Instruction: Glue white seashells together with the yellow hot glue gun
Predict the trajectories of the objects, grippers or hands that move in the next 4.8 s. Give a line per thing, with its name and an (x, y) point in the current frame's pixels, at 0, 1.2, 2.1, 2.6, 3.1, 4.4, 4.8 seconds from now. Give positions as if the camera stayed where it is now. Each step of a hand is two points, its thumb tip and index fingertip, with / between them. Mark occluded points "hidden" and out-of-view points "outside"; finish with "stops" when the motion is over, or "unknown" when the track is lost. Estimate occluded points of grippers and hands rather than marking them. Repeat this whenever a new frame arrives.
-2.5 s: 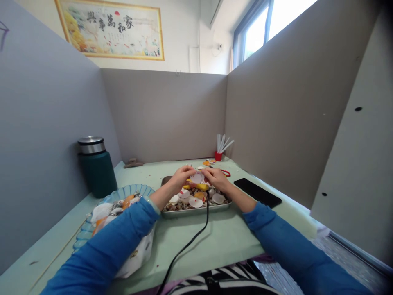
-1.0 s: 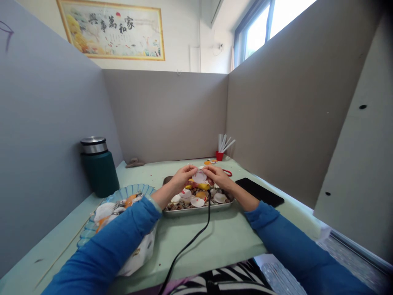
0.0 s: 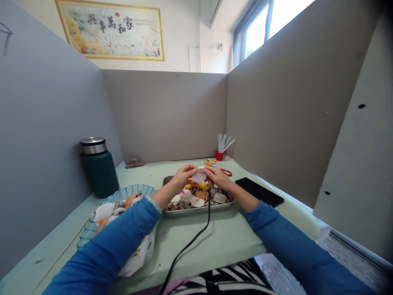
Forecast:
left hand: (198, 169)/(196, 171) (201, 174)/(203, 170) (200, 174)/(203, 171) (204, 174)/(203, 182) (203, 172)/(200, 180) (205, 173)/(203, 183) (205, 174)/(203, 183)
right hand: (203, 170)/(205, 178) (203, 170)/(205, 178) (204, 169)/(206, 177) (204, 169)/(205, 176) (203, 170)/(205, 179) (204, 169)/(203, 173) (203, 172)/(200, 170)

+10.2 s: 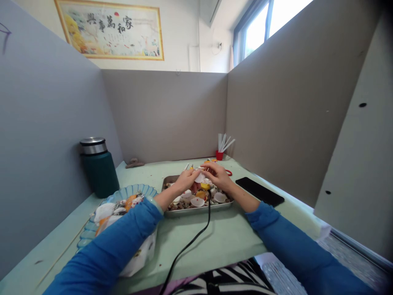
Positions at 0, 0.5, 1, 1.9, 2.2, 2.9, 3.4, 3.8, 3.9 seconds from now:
right hand: (204, 172)/(200, 168) (203, 173)/(200, 172) (205, 170)/(202, 169) (203, 171)/(210, 181) (202, 173)/(209, 182) (205, 169)/(210, 179) (203, 172)/(207, 179) (203, 173)/(201, 170) (203, 173)/(201, 170)

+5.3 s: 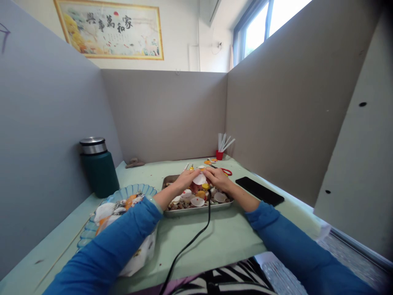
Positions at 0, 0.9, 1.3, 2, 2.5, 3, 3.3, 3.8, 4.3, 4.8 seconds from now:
right hand: (203, 171)/(208, 181) (203, 172)/(208, 182) (204, 171)/(205, 178) (204, 171)/(201, 169) stops

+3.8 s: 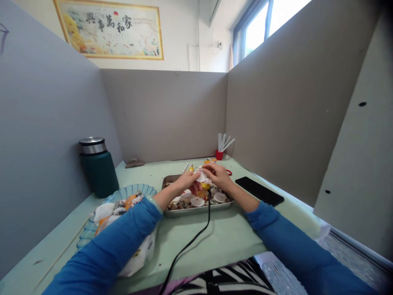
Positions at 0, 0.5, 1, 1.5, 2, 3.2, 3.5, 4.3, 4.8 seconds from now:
right hand: (204, 170)/(201, 169) (204, 172)/(201, 171) (204, 171)/(200, 170) (205, 171)/(201, 170) (204, 171)/(201, 172) (202, 172)/(207, 182) (202, 173)/(207, 184) (201, 175)/(207, 182) (203, 170)/(207, 180)

